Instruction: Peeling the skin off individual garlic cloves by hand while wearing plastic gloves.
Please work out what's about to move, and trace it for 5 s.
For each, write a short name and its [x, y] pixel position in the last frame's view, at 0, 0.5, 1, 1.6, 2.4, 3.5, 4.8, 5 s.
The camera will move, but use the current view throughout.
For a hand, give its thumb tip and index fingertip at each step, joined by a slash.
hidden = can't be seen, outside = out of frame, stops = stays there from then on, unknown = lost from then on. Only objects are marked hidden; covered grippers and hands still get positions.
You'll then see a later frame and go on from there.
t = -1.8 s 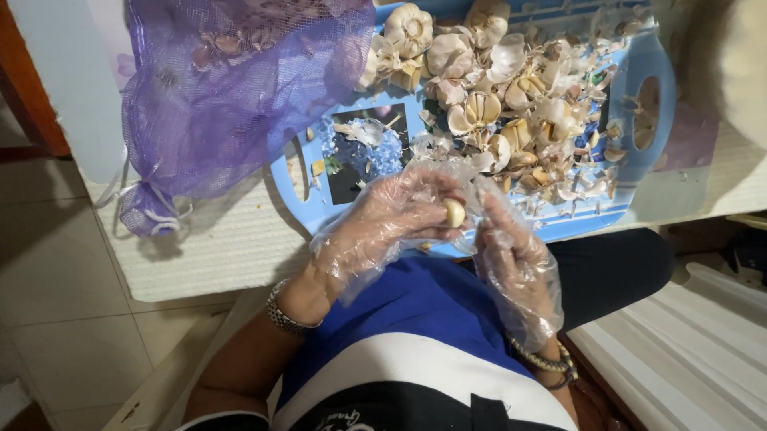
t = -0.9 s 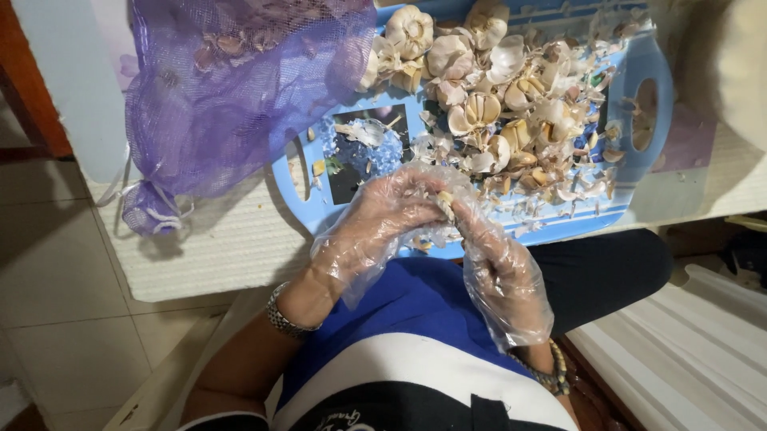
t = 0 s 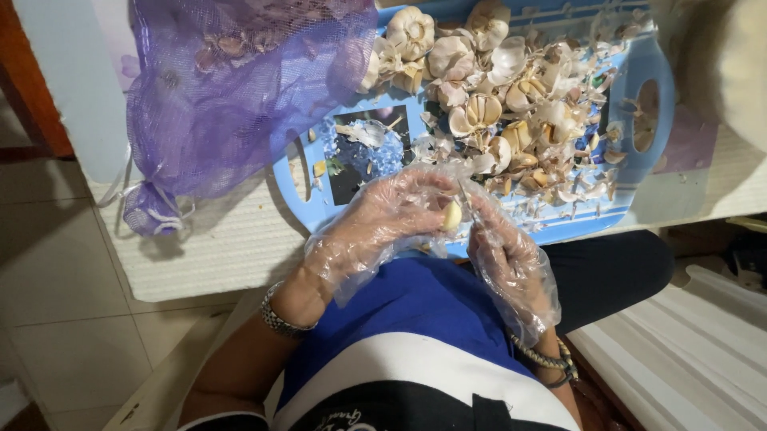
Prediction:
small paring knife: [467, 204] [477, 214] [462, 219] [460, 227] [454, 220] [479, 214] [483, 209] [487, 209]
left hand: [450, 218]/[454, 181] [445, 228]/[446, 193] [467, 224]/[465, 194] [452, 207]/[461, 185] [445, 206]/[443, 192] [449, 217]/[452, 187] [453, 219]/[457, 193] [446, 211]/[455, 194]
right hand: [481, 239]/[469, 204] [484, 253]/[478, 196] [470, 251]/[462, 209] [474, 261]/[468, 212] [467, 251]/[461, 216] [483, 247]/[475, 203] [485, 240]/[481, 202] [489, 244]/[482, 208]

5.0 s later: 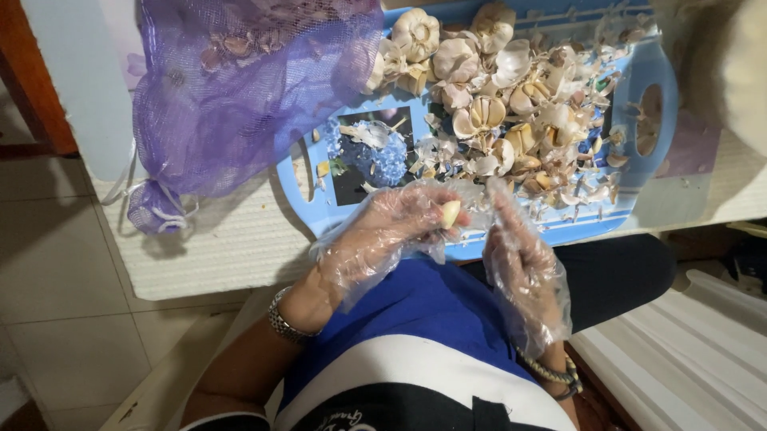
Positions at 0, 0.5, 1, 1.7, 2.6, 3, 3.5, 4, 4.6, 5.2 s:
small paring knife: [491, 211] [458, 227] [463, 212] [462, 224] [487, 204] [465, 220] [447, 224] [457, 222] [459, 214] [458, 209]
left hand: [451, 213]/[460, 195] [451, 225]/[451, 193] [457, 212]/[458, 185] [466, 229]/[463, 195] [447, 220]/[454, 197] [452, 225]/[455, 195] [455, 222]/[457, 187] [451, 209]/[455, 182] [441, 209]/[458, 183] [447, 200]/[453, 174]
right hand: [493, 246]/[486, 210] [481, 260]/[465, 233] [474, 245]/[466, 211] [470, 239]/[458, 209] [492, 242]/[484, 198] [477, 256]/[466, 243] [479, 242]/[457, 235] [475, 246]/[464, 221] [470, 252]/[463, 212] [465, 269]/[449, 215]

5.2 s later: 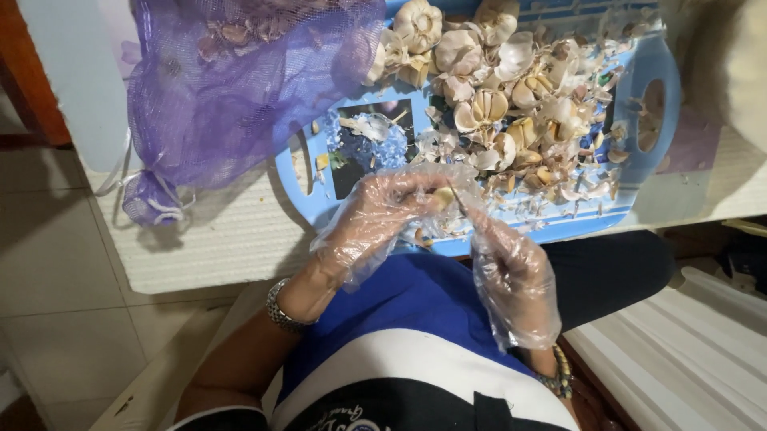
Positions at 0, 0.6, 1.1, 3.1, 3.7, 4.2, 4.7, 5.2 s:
small paring knife: [459, 204] [464, 204] [445, 218] hidden [536, 202] [506, 184] stops
left hand: [448, 194]/[454, 168] [448, 207]/[455, 174] [444, 196]/[451, 170] [338, 204]/[371, 189] [452, 214]/[456, 194] [439, 179]/[434, 157] [443, 213]/[437, 187] [466, 182]/[461, 163]
right hand: [466, 265]/[450, 210] [458, 257]/[445, 222] [452, 237]/[439, 218] [731, 221]/[736, 183] [555, 220]/[519, 191] [513, 211]/[498, 187] [517, 204]/[489, 176] [502, 199]/[480, 201]

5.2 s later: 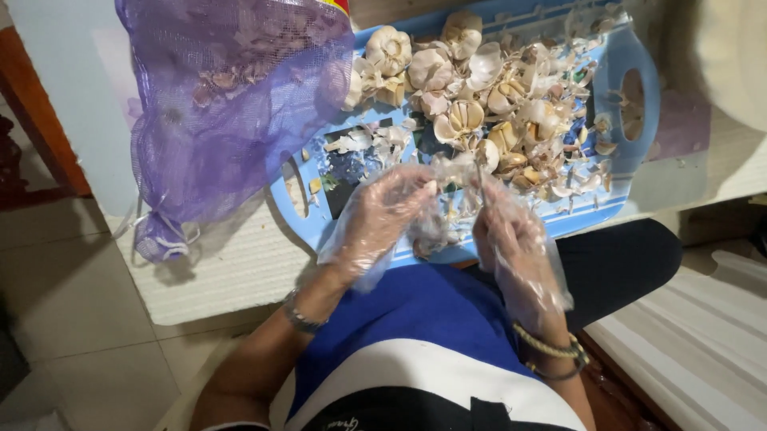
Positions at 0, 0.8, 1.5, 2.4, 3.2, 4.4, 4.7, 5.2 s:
small paring knife: [482, 189] [453, 202] [459, 211] [516, 197] [442, 240] [441, 227] [452, 223] [463, 228]
garlic clove: [430, 187] [447, 200] [450, 205] [442, 226] [441, 208] [436, 211] [441, 208] [445, 221]
left hand: [440, 189]/[435, 172] [443, 203]/[446, 191] [445, 205]/[446, 190] [438, 226]/[451, 210] [439, 211]/[451, 191] [408, 216]/[450, 190] [423, 214]/[449, 184] [449, 224]/[463, 193]
right hand: [482, 202]/[463, 206] [463, 224]/[461, 208] [466, 229]/[459, 244] [518, 198]/[498, 196] [456, 259]/[451, 211] [453, 248]/[442, 214] [457, 247]/[456, 228] [468, 239]/[459, 219]

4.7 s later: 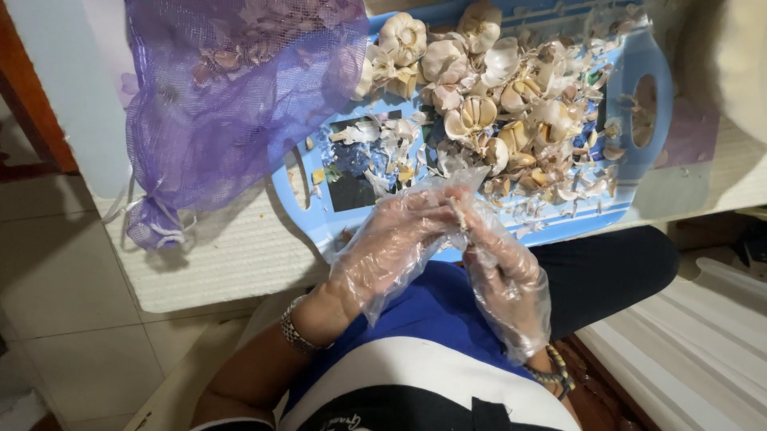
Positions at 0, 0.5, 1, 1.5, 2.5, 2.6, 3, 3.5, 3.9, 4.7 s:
small paring knife: [463, 225] [474, 231] [479, 224] [467, 230] [471, 232] [471, 225] [475, 214] [472, 222] [473, 218] [465, 214]
left hand: [441, 218]/[466, 186] [466, 230]/[480, 197] [454, 228]/[464, 194] [455, 231]/[459, 199] [460, 226]/[459, 200] [462, 223]/[459, 201] [467, 232]/[462, 212] [460, 225]/[448, 203] [456, 226]/[454, 217] [457, 220]/[450, 211]
right hand: [467, 250]/[466, 231] [479, 242]/[469, 221] [492, 253]/[484, 204] [476, 257]/[471, 222] [478, 253]/[470, 218] [474, 248]/[466, 226] [473, 237]/[461, 235] [481, 243]/[460, 206] [485, 247]/[457, 216] [468, 246]/[456, 222]

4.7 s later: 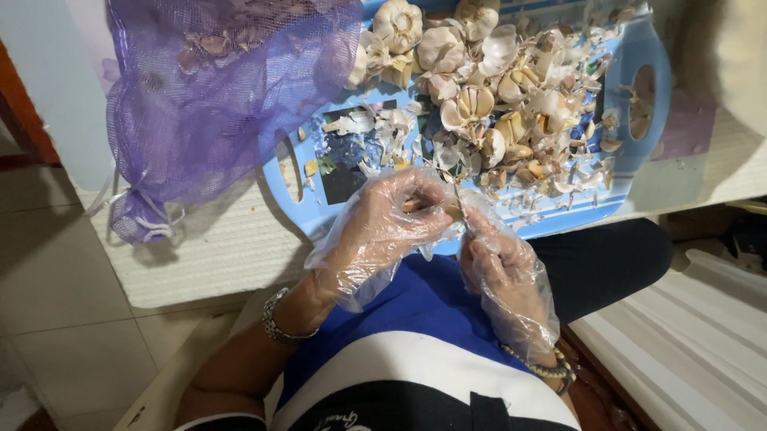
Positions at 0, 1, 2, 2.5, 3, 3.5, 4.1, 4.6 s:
small paring knife: [461, 208] [469, 206] [472, 223] [471, 219] [464, 229] [462, 231] [468, 213] [467, 231]
left hand: [454, 216]/[447, 206] [459, 231]/[465, 201] [448, 231]/[455, 190] [448, 221]/[458, 188] [449, 220]/[453, 185] [447, 227]/[455, 192] [442, 220]/[460, 208] [447, 207]/[464, 210]
right hand: [464, 241]/[453, 217] [477, 235]/[456, 226] [485, 265]/[476, 220] [481, 253]/[475, 215] [468, 255]/[467, 218] [477, 248]/[476, 203] [476, 254]/[476, 211] [472, 246]/[471, 205]

